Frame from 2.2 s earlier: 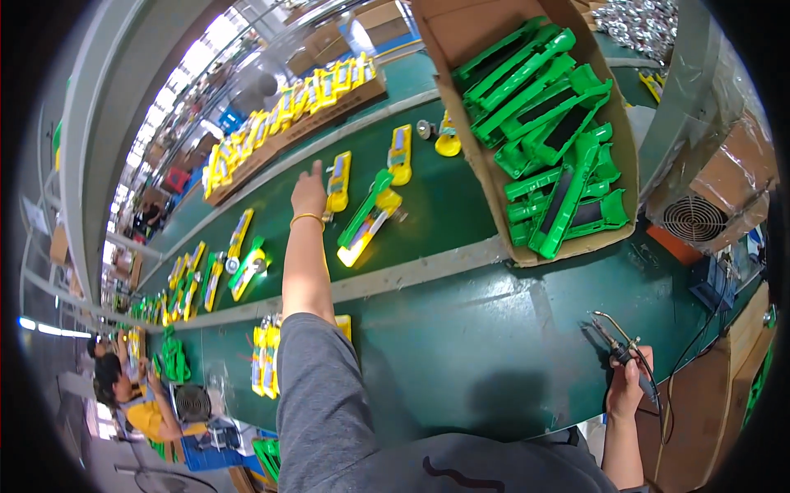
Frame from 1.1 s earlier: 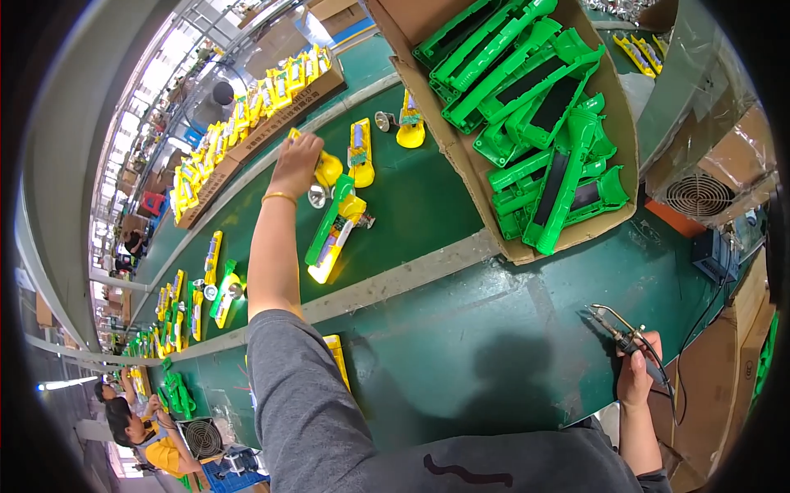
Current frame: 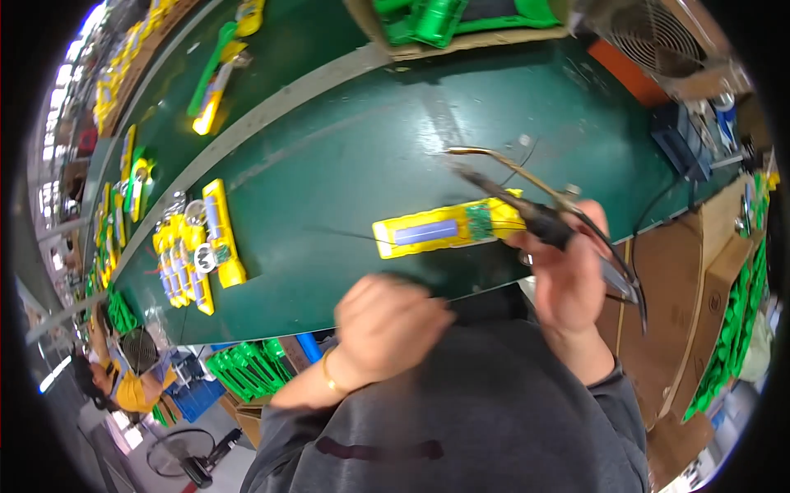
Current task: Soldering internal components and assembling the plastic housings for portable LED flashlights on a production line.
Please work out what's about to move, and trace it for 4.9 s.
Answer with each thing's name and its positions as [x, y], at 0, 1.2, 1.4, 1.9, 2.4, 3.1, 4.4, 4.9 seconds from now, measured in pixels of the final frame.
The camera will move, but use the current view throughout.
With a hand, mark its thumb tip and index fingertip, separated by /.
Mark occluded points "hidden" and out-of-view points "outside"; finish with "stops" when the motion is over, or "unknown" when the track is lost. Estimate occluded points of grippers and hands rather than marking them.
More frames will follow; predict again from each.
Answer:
soldering iron with solder feed tube: [547, 224] [585, 209] [587, 226] [571, 250] [569, 246] [567, 250] [648, 224] [629, 204]
yellow flashlight half with battery and circuit board: [451, 226] [477, 221] [479, 223] [481, 219] [481, 218] [481, 219] [473, 225] [473, 225]
green flashlight half with solar panel: hidden hidden hidden hidden hidden hidden [467, 116] [446, 164]
left hand: [433, 317]/[436, 304] [459, 237]/[462, 231] [462, 234]/[461, 230] [467, 237]/[463, 234] [460, 233]/[460, 228] [461, 235]/[458, 230] [415, 113]/[425, 94] [532, 192]/[531, 183]
right hand: [582, 244]/[561, 217] [602, 219]/[589, 204] [594, 236]/[594, 221] [570, 260]/[581, 244] [568, 256]/[580, 245] [565, 256]/[578, 247] [660, 232]/[654, 220] [644, 212]/[635, 198]

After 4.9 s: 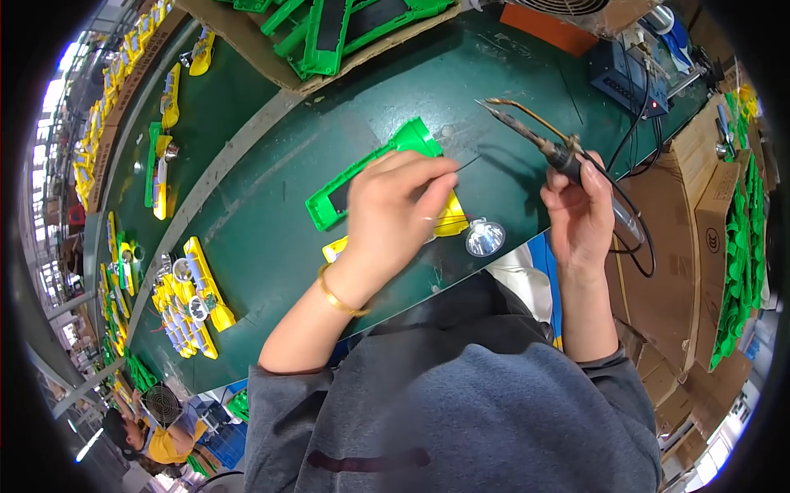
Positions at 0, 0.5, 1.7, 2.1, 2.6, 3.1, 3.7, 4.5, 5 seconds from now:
soldering iron with solder feed tube: [568, 163] [474, 156] [458, 225] [458, 221] [466, 221] [492, 214] [508, 196] [542, 171] [553, 180]
yellow flashlight half with battery and circuit board: [434, 224] [400, 247] [417, 255] stops
green flashlight half with solar panel: [358, 182] [393, 205] [401, 217] [402, 217] [404, 216] [408, 218] [425, 196] [407, 191] [424, 185]
left hand: [452, 183]/[448, 175] [355, 229]/[353, 216] [360, 230]/[357, 236] [361, 230]/[356, 235] [361, 229]/[355, 236] [361, 233]/[355, 231] [438, 248]/[438, 239] [416, 218]/[417, 211] [419, 205]/[425, 199]
right hand: [587, 166]/[574, 155] [479, 154]/[471, 156] [455, 231]/[461, 219] [454, 225]/[462, 215] [461, 230]/[468, 218] [488, 219]/[489, 207] [502, 187]/[502, 179] [560, 170]/[551, 169] [557, 175]/[555, 170]

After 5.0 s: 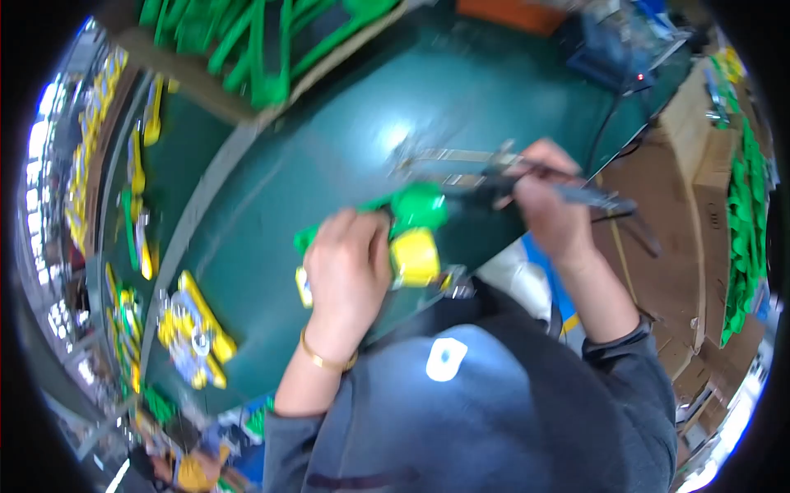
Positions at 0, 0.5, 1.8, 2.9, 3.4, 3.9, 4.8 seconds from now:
soldering iron with solder feed tube: [509, 187] [408, 182] [461, 204] [462, 202] [451, 199] [490, 193] [457, 194]
green flashlight half with solar panel: [377, 213] [373, 221] [377, 242] [373, 230] [379, 231] stops
left hand: [376, 233]/[380, 227] [366, 240]/[364, 239] [364, 254]/[368, 254] [373, 240]/[376, 239] stops
right hand: [512, 182]/[510, 176] [404, 180]/[403, 179] [465, 204]/[459, 195] [471, 210]/[474, 193] [459, 207]/[462, 191] [495, 193]/[497, 180] [464, 200]/[467, 188]

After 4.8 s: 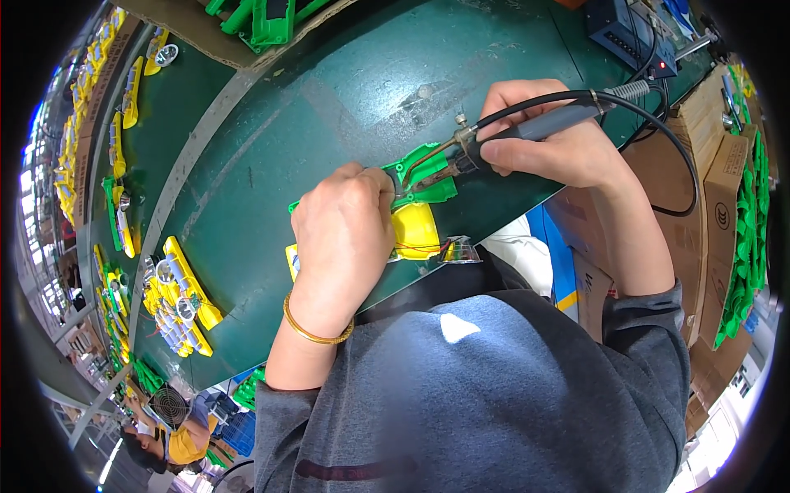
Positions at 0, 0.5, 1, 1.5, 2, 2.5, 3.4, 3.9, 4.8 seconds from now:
soldering iron with solder feed tube: [481, 148] [491, 137] [458, 121] [450, 138] [462, 136] [507, 122] [526, 106] [527, 125] [407, 175]
yellow flashlight half with battery and circuit board: [402, 237] [402, 237] [402, 237] [402, 237] [402, 237] [397, 268] [144, 147] stops
green flashlight half with solar panel: [393, 182] [392, 183] [386, 191] [380, 195] [366, 201] [387, 239] [131, 129] stops
yellow flashlight half with battery and circuit board: [191, 282] [191, 282] [191, 282] [191, 282] [191, 282] [191, 282] [191, 282] [208, 269] [367, 214]
left hand: [378, 195]/[377, 199] [380, 194]/[376, 199] [374, 200]/[372, 205] [368, 203]/[369, 209] [324, 202]/[313, 185] [366, 278]/[371, 237] [181, 273]/[176, 267] [194, 263]/[194, 245] [351, 239]/[349, 213]
right hand: [489, 155]/[492, 142] [501, 140]/[507, 125] [479, 122]/[469, 120] [451, 135]/[440, 134] [471, 138]/[467, 136] [523, 116]/[512, 115] [548, 113]/[530, 112] [547, 125]/[530, 122] [432, 170]/[417, 162]

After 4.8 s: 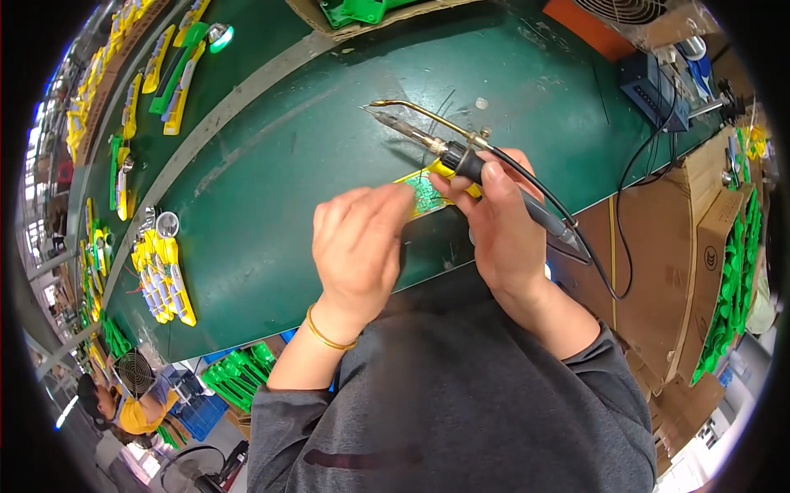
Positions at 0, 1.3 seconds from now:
soldering iron with solder feed tube: [468, 164] [543, 202]
left hand: [394, 219]/[404, 190] [416, 207]/[416, 204]
right hand: [493, 163]/[478, 155] [545, 208]/[547, 193]

